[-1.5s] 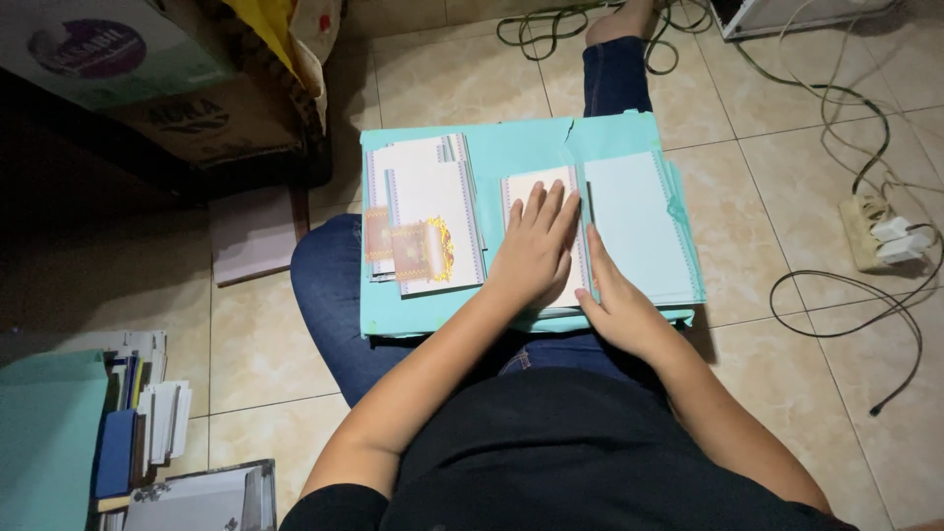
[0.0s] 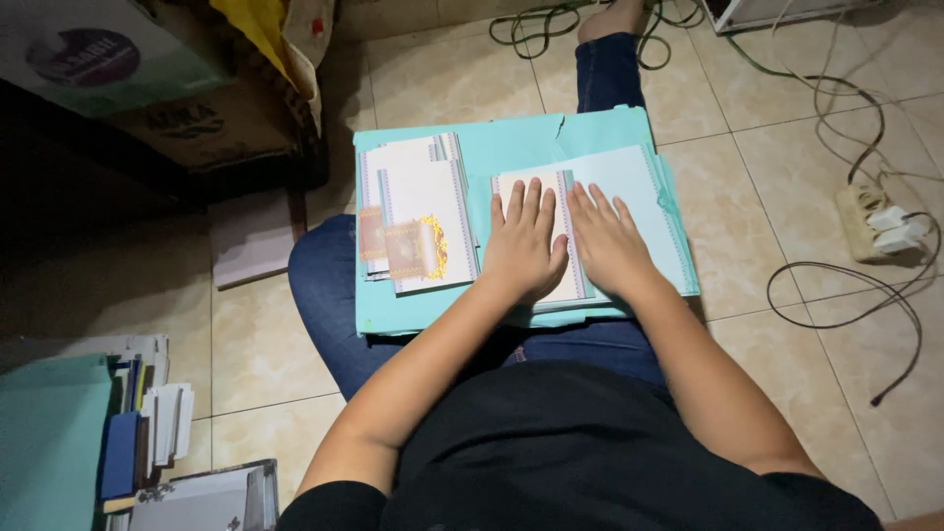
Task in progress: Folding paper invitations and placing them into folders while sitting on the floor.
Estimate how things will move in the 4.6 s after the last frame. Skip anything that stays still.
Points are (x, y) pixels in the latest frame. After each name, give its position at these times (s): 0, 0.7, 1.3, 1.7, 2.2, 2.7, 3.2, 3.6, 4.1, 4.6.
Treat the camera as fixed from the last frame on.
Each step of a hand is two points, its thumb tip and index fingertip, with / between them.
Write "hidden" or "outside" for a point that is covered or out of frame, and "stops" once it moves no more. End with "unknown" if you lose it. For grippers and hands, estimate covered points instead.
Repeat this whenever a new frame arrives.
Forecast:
left hand: (564, 238)/(549, 193) (568, 214)/(574, 179) (566, 231)/(547, 189) (562, 233)/(547, 190) stops
right hand: (579, 231)/(570, 195) (587, 258)/(576, 221) (586, 250)/(574, 214) (571, 211)/(562, 178) (577, 243)/(569, 209) (581, 259)/(573, 223) (573, 225)/(564, 189) (579, 251)/(570, 216) (575, 241)/(567, 206) (575, 243)/(567, 207)

